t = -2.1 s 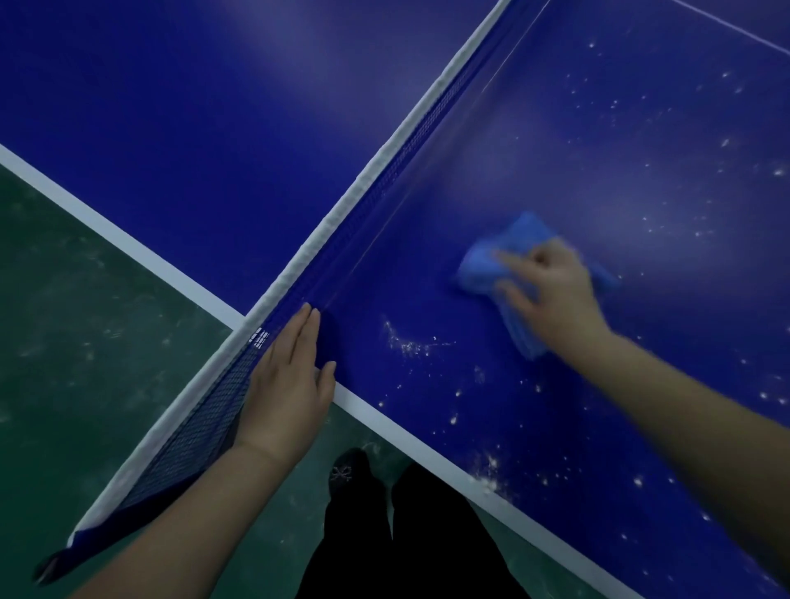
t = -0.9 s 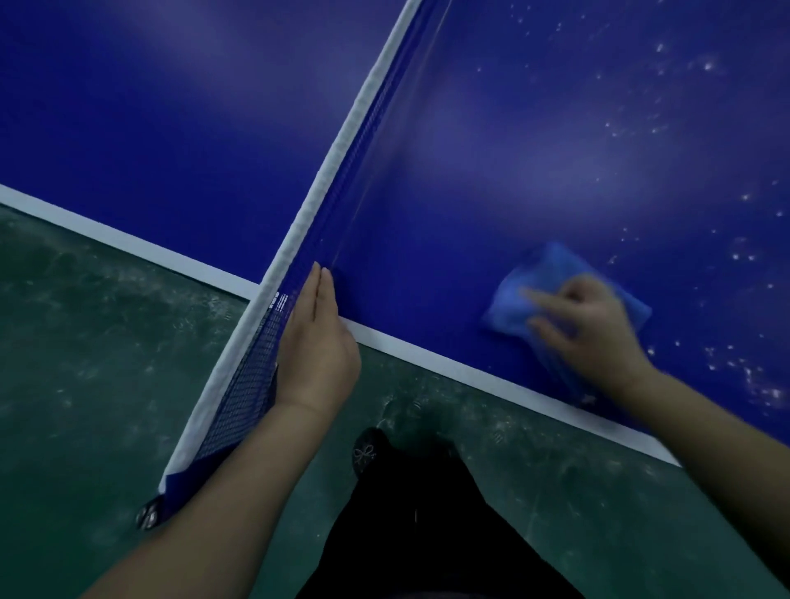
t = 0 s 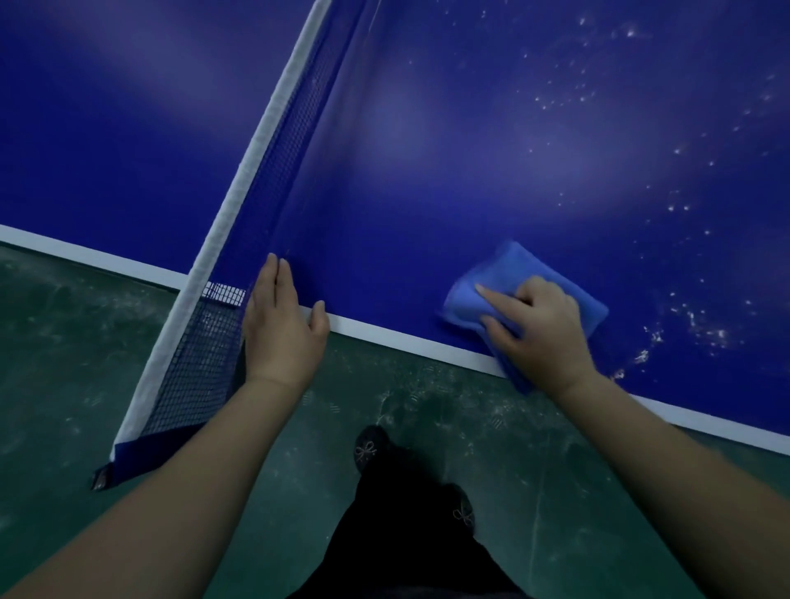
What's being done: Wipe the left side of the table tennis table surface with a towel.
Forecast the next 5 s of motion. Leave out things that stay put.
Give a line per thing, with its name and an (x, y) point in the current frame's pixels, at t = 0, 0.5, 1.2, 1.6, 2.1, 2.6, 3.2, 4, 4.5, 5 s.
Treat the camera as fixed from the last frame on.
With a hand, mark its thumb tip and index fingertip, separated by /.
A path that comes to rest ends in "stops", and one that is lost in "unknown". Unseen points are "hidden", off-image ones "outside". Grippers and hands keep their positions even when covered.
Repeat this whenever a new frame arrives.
blue towel: (523, 304) (541, 269) (605, 344) (555, 304) (587, 344) (672, 295) (659, 297) (464, 303) (424, 290) (498, 169)
left hand: (317, 300)/(280, 261) (352, 265)/(325, 236) (353, 265)/(327, 236) (352, 264)/(324, 235) (350, 264)/(324, 235) (351, 264)/(325, 234) (351, 265)/(326, 236) (344, 269)/(328, 235) (312, 275)/(316, 240) (331, 258)/(321, 231)
right hand: (500, 311)/(495, 286) (509, 273)/(509, 246) (596, 346)/(595, 321) (523, 316)/(520, 290) (551, 347)/(554, 321) (630, 282)/(646, 260) (611, 287)/(626, 265) (436, 313)/(428, 289) (411, 322)/(392, 303) (463, 188)/(455, 169)

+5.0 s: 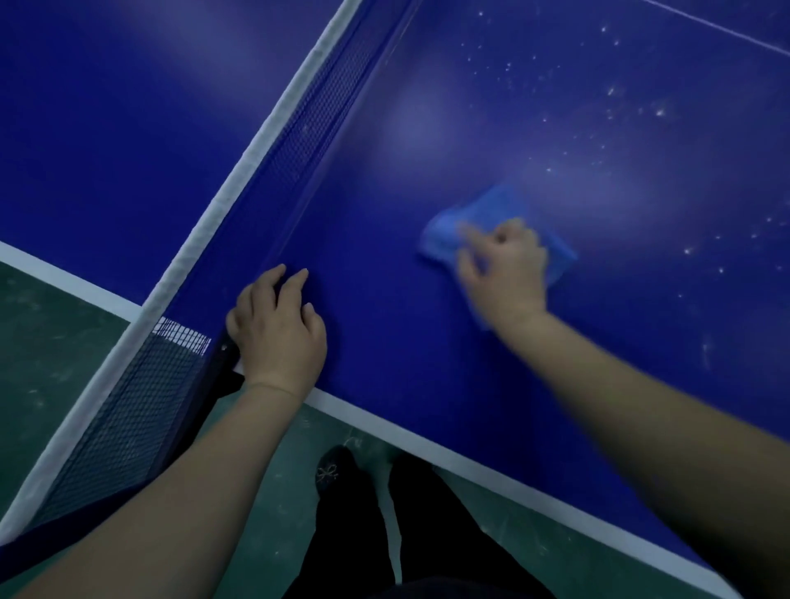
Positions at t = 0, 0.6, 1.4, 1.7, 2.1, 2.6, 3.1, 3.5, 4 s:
blue towel: (494, 245) (513, 180) (524, 157) (558, 68) (485, 86) (576, 93) (622, 40) outside (584, 23)
left hand: (302, 310)/(296, 279) (306, 308)/(295, 274) (336, 281)/(330, 244) (403, 169)/(390, 133) (403, 161)/(391, 127) (403, 161)/(389, 130) stops
right hand: (453, 258)/(449, 234) (473, 190)/(474, 170) (492, 148)/(495, 130) (532, 60)/(539, 49) (460, 96)/(455, 77) (542, 76)/(548, 63) (599, 27)/(609, 26) outside (549, 26)/(541, 19)

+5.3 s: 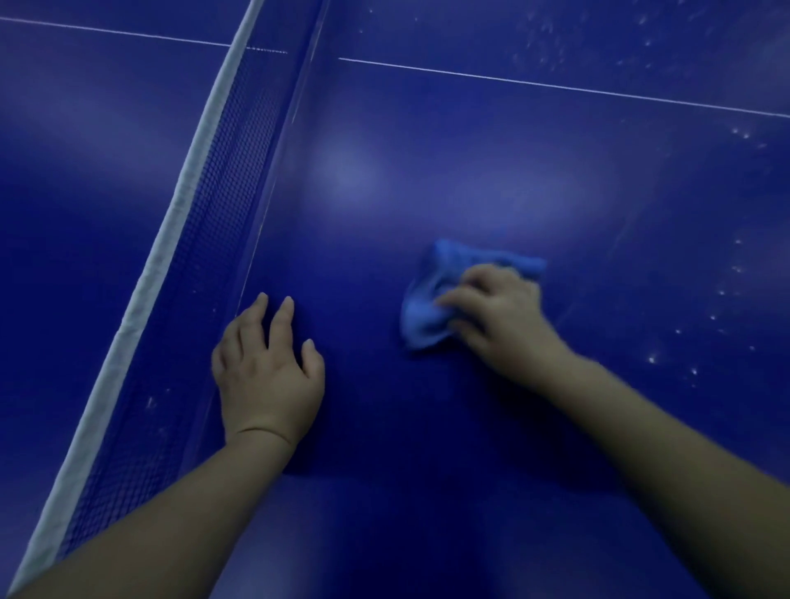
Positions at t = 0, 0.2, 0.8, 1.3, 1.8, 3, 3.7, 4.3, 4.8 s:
blue towel: (463, 287) (550, 230) (533, 294) (410, 314) (463, 214) (529, 445) (595, 494) (683, 447) (630, 417)
left hand: (302, 345)/(280, 305) (302, 343)/(280, 305) (303, 344)/(281, 306) (292, 344)/(278, 305) (292, 343)/(280, 304) (254, 444)/(246, 394) (255, 443)/(246, 393) (420, 460)/(409, 407) (427, 456)/(412, 405)
right hand: (455, 315)/(445, 298) (534, 244)/(536, 224) (512, 313)/(508, 285) (411, 355)/(397, 327) (432, 217)/(438, 191) (504, 463)/(497, 423) (565, 498)/(568, 462) (679, 451)/(671, 413) (616, 452)/(595, 415)

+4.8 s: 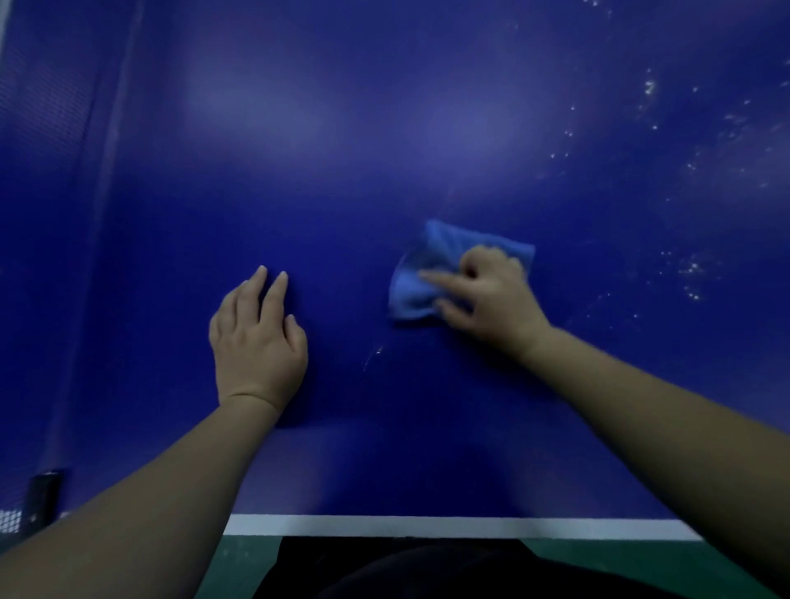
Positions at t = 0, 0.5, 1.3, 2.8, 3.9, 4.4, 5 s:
blue towel: (454, 266) (402, 247) (449, 135) (492, 270) (319, 485) (518, 448) (594, 430)
left hand: (284, 316)/(273, 278) (284, 318)/(272, 278) (284, 316)/(272, 278) (187, 425)/(175, 388) (180, 425)/(178, 386) (312, 418)/(315, 377) (407, 394)/(405, 355)
right hand: (441, 294)/(431, 270) (409, 273)/(395, 254) (444, 136)/(443, 111) (466, 264)/(474, 238) (323, 511)/(314, 477) (486, 466)/(489, 433) (557, 453)/(559, 421)

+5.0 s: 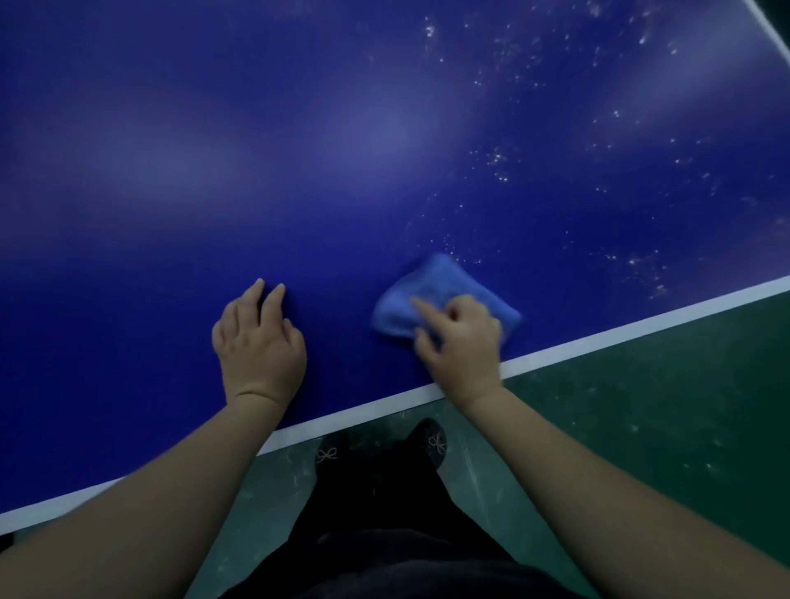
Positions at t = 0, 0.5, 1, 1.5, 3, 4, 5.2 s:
blue towel: (444, 303) (457, 273) (508, 239) (540, 193) (404, 285) (575, 313) (520, 297)
left hand: (283, 323)/(274, 292) (282, 323)/(271, 292) (283, 323)/(271, 292) (283, 323)/(270, 293) (284, 326)/(273, 293) (285, 324)/(275, 292) (215, 320)/(213, 289)
right hand: (422, 331)/(417, 306) (428, 299)/(426, 270) (482, 248)/(491, 225) (506, 201)/(517, 183) (395, 313)/(393, 289) (550, 311)/(565, 295) (502, 295)/(511, 273)

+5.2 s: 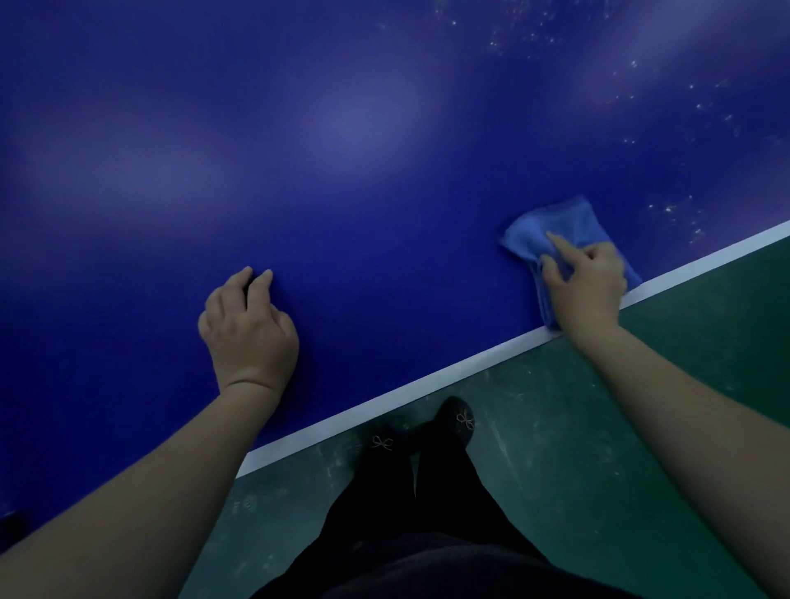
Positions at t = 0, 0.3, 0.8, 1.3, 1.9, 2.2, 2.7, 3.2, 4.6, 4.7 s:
blue towel: (568, 253) (407, 247) (425, 238) (548, 272) (697, 214) (612, 222) (661, 169) (651, 122) (665, 140) (724, 133)
left hand: (267, 307)/(260, 277) (262, 309)/(260, 279) (188, 344)/(186, 311) (198, 343)/(189, 311) (452, 225)/(440, 199) (468, 214)/(454, 189) (464, 216)/(450, 188) stops
right hand: (550, 253)/(555, 231) (395, 289)/(385, 266) (402, 252)/(399, 229) (550, 282)/(547, 264) (693, 225)/(693, 208) (612, 248)/(593, 233) (633, 203)/(628, 181) (632, 142)/(629, 124) (667, 158)/(651, 144) (715, 145)/(716, 127)

